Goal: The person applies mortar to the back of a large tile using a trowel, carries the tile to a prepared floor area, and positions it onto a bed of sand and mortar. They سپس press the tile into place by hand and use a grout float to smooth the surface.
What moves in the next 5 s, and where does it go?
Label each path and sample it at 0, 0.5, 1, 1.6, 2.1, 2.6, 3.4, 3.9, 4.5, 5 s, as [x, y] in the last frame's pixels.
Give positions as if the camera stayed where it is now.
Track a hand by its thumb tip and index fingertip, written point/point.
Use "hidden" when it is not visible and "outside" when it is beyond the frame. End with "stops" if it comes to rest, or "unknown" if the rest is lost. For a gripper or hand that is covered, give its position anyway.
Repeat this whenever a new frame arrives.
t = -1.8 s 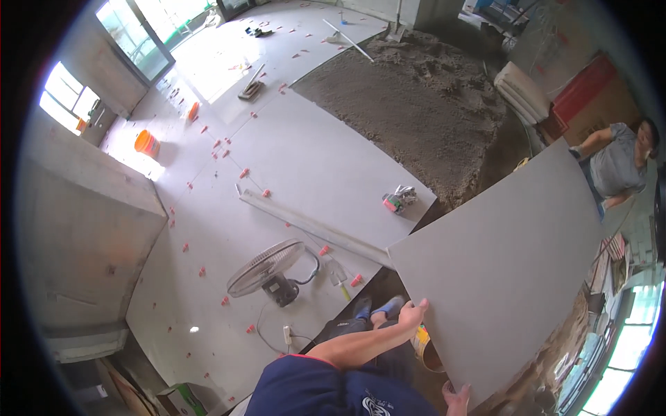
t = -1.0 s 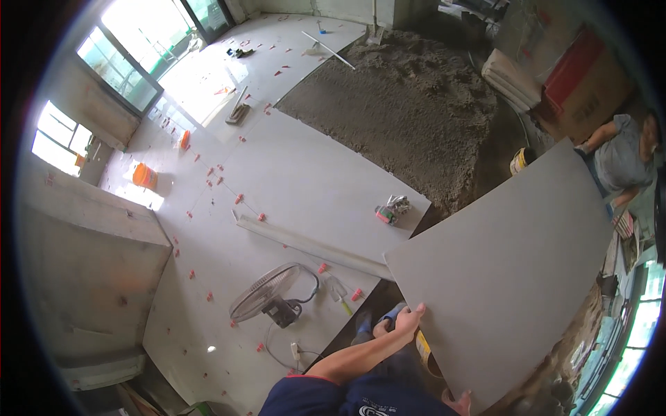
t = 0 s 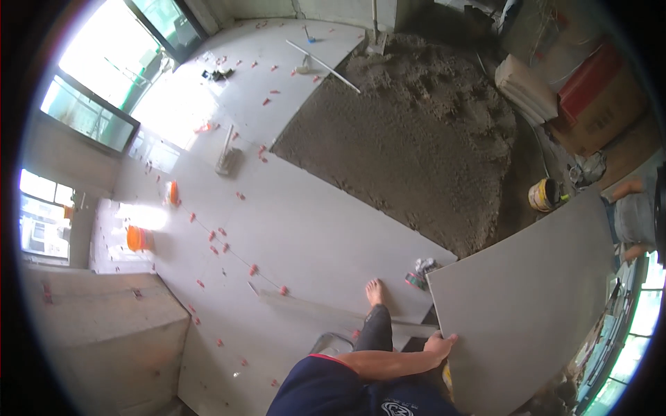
large grey floor tile: [526, 307] [503, 276] [480, 258] [415, 221] [388, 180] [375, 146] [367, 161] [368, 160] [365, 156] [372, 164]
left hand: [456, 335]/[448, 338] [412, 249]/[407, 253] [358, 166]/[354, 174] [300, 108]/[302, 115] [304, 70]/[303, 74] [312, 66]/[308, 66] [310, 95]/[313, 94] [325, 92]/[320, 96] [307, 95]/[314, 99] [315, 100]/[313, 103]
right hand: [441, 405]/[448, 396] [401, 354]/[409, 352] [341, 305]/[355, 306] [262, 205]/[261, 205] [258, 122]/[254, 118] [276, 106]/[275, 104] [286, 134]/[288, 132] [288, 134]/[288, 132] [290, 136]/[288, 133] [292, 122]/[288, 125]

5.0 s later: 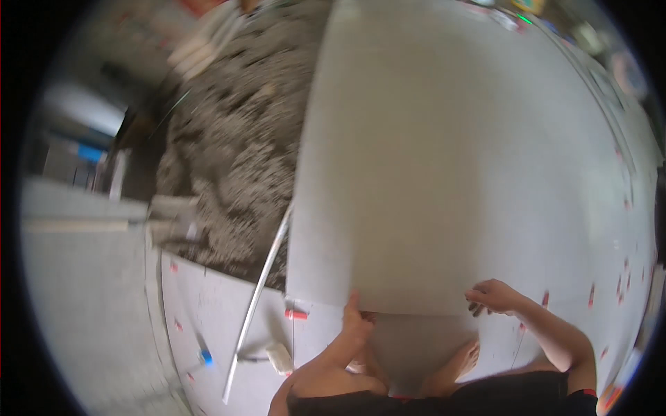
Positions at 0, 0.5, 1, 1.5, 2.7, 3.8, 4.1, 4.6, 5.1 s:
large grey floor tile: [411, 151] [380, 169] [365, 180] [359, 189] [425, 160] stops
grout float with white handle: [550, 372] [550, 372] [550, 372] [550, 372] [550, 372] [550, 372] [550, 372] [554, 371] [502, 224]
left hand: [355, 291]/[361, 294] [379, 297]/[379, 301] [379, 301]/[379, 303] [368, 302]/[371, 306] [229, 281]/[210, 271] [270, 222]/[259, 212] [308, 222]/[297, 209] [331, 223]/[320, 208] [349, 222]/[338, 206]
right hand: [468, 295]/[470, 302] [298, 270]/[294, 252] [305, 267]/[303, 249] [308, 263]/[303, 245] [345, 220]/[342, 209] [609, 280]/[612, 280] [601, 355]/[609, 351] [543, 390]/[525, 395] [496, 283]/[485, 282]

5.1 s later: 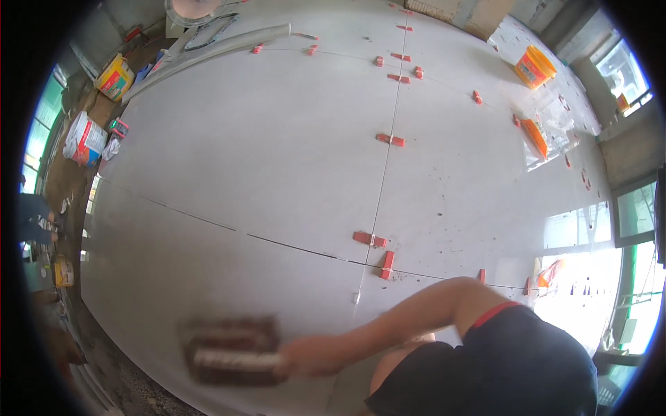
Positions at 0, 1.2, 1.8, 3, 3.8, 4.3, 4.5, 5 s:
grout float with white handle: [235, 353] [257, 305] [208, 351] [87, 274] [111, 244] [107, 246] [107, 249] [104, 243]
left hand: [256, 399]/[243, 401] [280, 410]/outside [283, 409]/outside [187, 363]/[179, 381] [189, 366]/[181, 380] [180, 348]/[192, 367] [183, 350]/[194, 368] [168, 305]/[171, 322]
right hand: [291, 370]/[295, 365] [284, 298]/[301, 295] [221, 353]/[228, 340] [100, 282]/[115, 275] [106, 240]/[118, 234] [97, 239]/[106, 225] [98, 238]/[108, 224] [104, 233]/[114, 222]

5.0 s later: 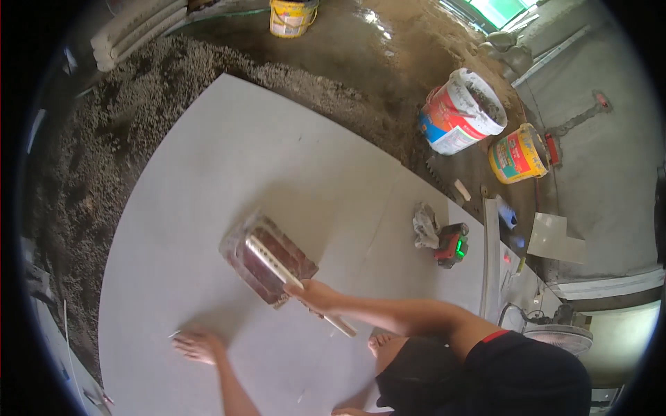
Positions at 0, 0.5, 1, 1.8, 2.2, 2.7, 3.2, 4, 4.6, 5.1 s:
grout float with white handle: [268, 259] [252, 171] [312, 147] [217, 109] [251, 141] [314, 168] [322, 170] [274, 216] [174, 247] [179, 310]
left hand: [197, 329]/[178, 336] [236, 303]/[211, 316] [203, 274]/[189, 300] unknown
right hand: [284, 279]/[300, 297] [280, 203]/[286, 217] [333, 153]/[342, 167] [235, 109]/[245, 130] [263, 139]/[271, 160] [333, 178]/[338, 204] [346, 180]/[351, 209] [301, 211]/[320, 228] [177, 230]/[204, 236] [192, 308]/[218, 305]

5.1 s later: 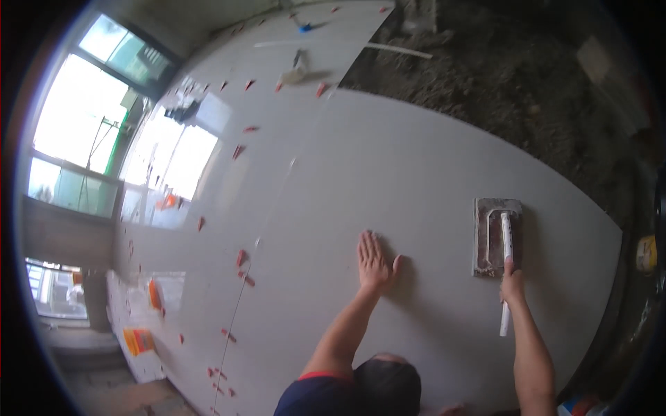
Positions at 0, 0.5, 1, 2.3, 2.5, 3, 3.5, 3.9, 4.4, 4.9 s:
grout float with white handle: [497, 238] [510, 213] [432, 272] [499, 154] [402, 243] [397, 176] [377, 140] [387, 150] [388, 150] [485, 181]
left hand: [396, 255]/[369, 234] [371, 263]/[344, 243] [362, 273]/[342, 252] [321, 229]/[294, 227] [305, 206]/[281, 210] [295, 196]/[274, 204] [295, 200]/[273, 206] [296, 204]/[272, 207] [296, 207]/[272, 208] [288, 211]/[268, 216]
right hand: [509, 259]/[507, 281] [551, 252]/[538, 268] [446, 297]/[454, 307] [510, 247]/[498, 262] [419, 256]/[425, 280] [422, 188]/[425, 214] [399, 141]/[406, 165] [401, 153]/[413, 172] [400, 155]/[413, 175] [496, 194]/[494, 215]

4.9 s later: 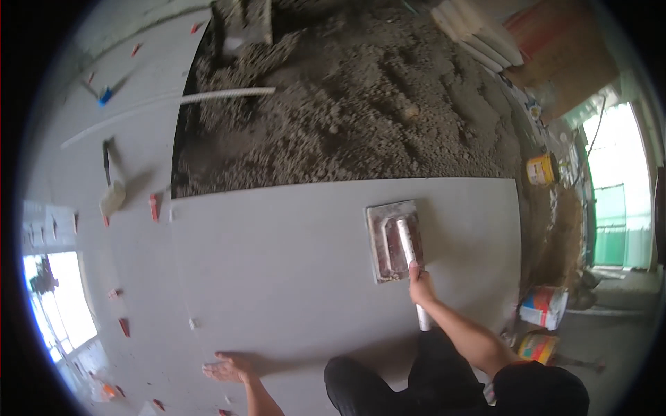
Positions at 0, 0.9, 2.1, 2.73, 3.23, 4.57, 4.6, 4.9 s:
grout float with white handle: [393, 241] [463, 270] [510, 243] [510, 287] [513, 268] [539, 204] [527, 209] [486, 251]
left hand: [217, 354]/[204, 368] [441, 191]/[425, 176] [435, 191]/[428, 173] [433, 188]/[428, 170] [443, 194]/[433, 174] [443, 194]/[431, 175] stops
right hand: [415, 259]/[414, 269] [474, 290]/[464, 304] [515, 254]/[504, 264] [515, 300]/[506, 307] [522, 278]/[509, 290] [542, 229]/[531, 236] [532, 232]/[521, 241] [492, 266]/[484, 281]

